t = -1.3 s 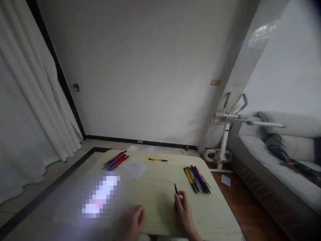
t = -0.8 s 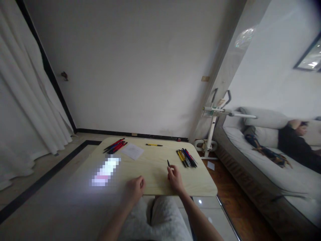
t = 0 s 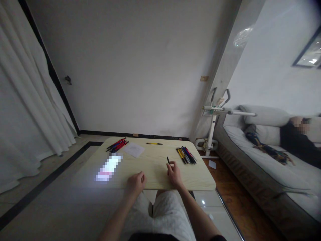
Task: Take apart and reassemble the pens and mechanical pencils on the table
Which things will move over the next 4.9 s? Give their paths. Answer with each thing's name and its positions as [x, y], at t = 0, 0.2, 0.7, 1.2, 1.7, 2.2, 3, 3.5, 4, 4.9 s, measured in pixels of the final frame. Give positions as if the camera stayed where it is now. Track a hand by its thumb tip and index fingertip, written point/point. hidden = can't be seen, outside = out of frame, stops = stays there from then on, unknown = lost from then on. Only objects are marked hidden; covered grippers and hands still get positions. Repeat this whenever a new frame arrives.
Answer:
red pen barrel: [169, 164] [169, 163] [168, 164] [168, 164] [165, 160] [154, 145] stops
black pen grip and tip: [168, 159] [168, 159] [167, 159] [166, 160] [164, 156] [152, 140] stops
left hand: [144, 176]/[144, 180] [145, 176]/[144, 180] [145, 177]/[144, 180] [145, 177]/[144, 181] [149, 162]/[151, 166] [152, 136]/[153, 138] [149, 135]/[151, 138] [150, 137]/[151, 138] stops
right hand: [168, 164]/[168, 165] [169, 165]/[169, 165] [168, 165]/[168, 165] [167, 166]/[166, 167] [165, 160]/[164, 163] [154, 138]/[151, 143] stops

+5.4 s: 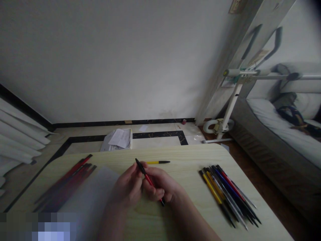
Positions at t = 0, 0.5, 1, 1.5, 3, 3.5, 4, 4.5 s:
black pen grip and tip: [140, 166] [140, 165] [142, 164] [142, 163] [138, 160] [140, 159] [141, 158] [138, 158]
left hand: [135, 161]/[144, 161] [138, 166]/[145, 168] [139, 164]/[148, 163] [139, 164]/[147, 162] [137, 160]/[141, 159] [137, 159]/[144, 156] [141, 161]/[144, 157] [137, 160]/[141, 156]
right hand: [146, 168]/[146, 182] [146, 169]/[144, 178] [148, 165]/[147, 180] [148, 164]/[151, 182] [146, 167]/[142, 176] stops

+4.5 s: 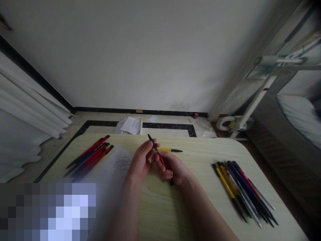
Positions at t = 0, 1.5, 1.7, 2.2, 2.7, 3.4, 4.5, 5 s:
black pen grip and tip: [152, 142] [145, 141] [148, 143] [149, 146] [147, 145] [149, 146] stops
left hand: [152, 144]/[155, 141] [146, 142]/[149, 140] [147, 142]/[150, 137] [148, 145]/[150, 142] [151, 144]/[156, 142] [157, 146]/[159, 146] [159, 147]/[163, 147] [160, 147]/[161, 150]
right hand: [160, 152]/[158, 160] [158, 154]/[156, 162] [158, 154]/[158, 163] [162, 151]/[163, 160] [162, 152]/[163, 161] [161, 152]/[162, 160] [162, 152]/[167, 165] [163, 152]/[161, 158]

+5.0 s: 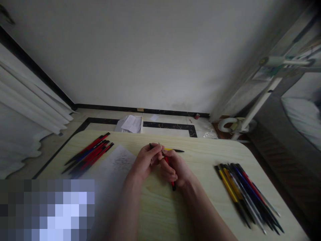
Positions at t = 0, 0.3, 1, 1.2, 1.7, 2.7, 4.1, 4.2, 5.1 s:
left hand: [162, 146]/[163, 150] [162, 148]/[162, 152] [162, 148]/[162, 150] [162, 147]/[162, 149] [161, 147]/[162, 148] [163, 147]/[160, 157] [163, 148]/[163, 153] stops
right hand: [165, 151]/[162, 158] [164, 153]/[165, 161] [165, 156]/[165, 161] [166, 155]/[166, 162] [166, 155]/[165, 161] [166, 153]/[163, 158] [166, 153]/[167, 165] [166, 153]/[169, 167] [166, 153]/[167, 165]

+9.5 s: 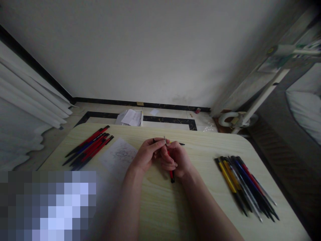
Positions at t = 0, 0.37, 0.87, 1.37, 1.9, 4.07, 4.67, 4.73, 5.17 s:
red pen barrel: [170, 161] [169, 161] [169, 161] [169, 161] [173, 160] [172, 158] [175, 157] stops
black pen grip and tip: [154, 141] [153, 141] [153, 140] [153, 140] [150, 141] hidden [159, 149] [158, 147] [163, 153]
left hand: [165, 141]/[168, 143] [165, 141]/[168, 142] [165, 141]/[167, 142] [164, 141]/[166, 142] [151, 134]/[158, 136] outside [159, 154]/[161, 152] [158, 153]/[162, 149] [160, 157]/[165, 152]
right hand: [168, 145]/[167, 154] [167, 146]/[167, 154] [167, 145]/[167, 154] [167, 146]/[168, 155] [173, 143]/[175, 149] [174, 141]/[175, 148] [178, 139]/[177, 145] stops

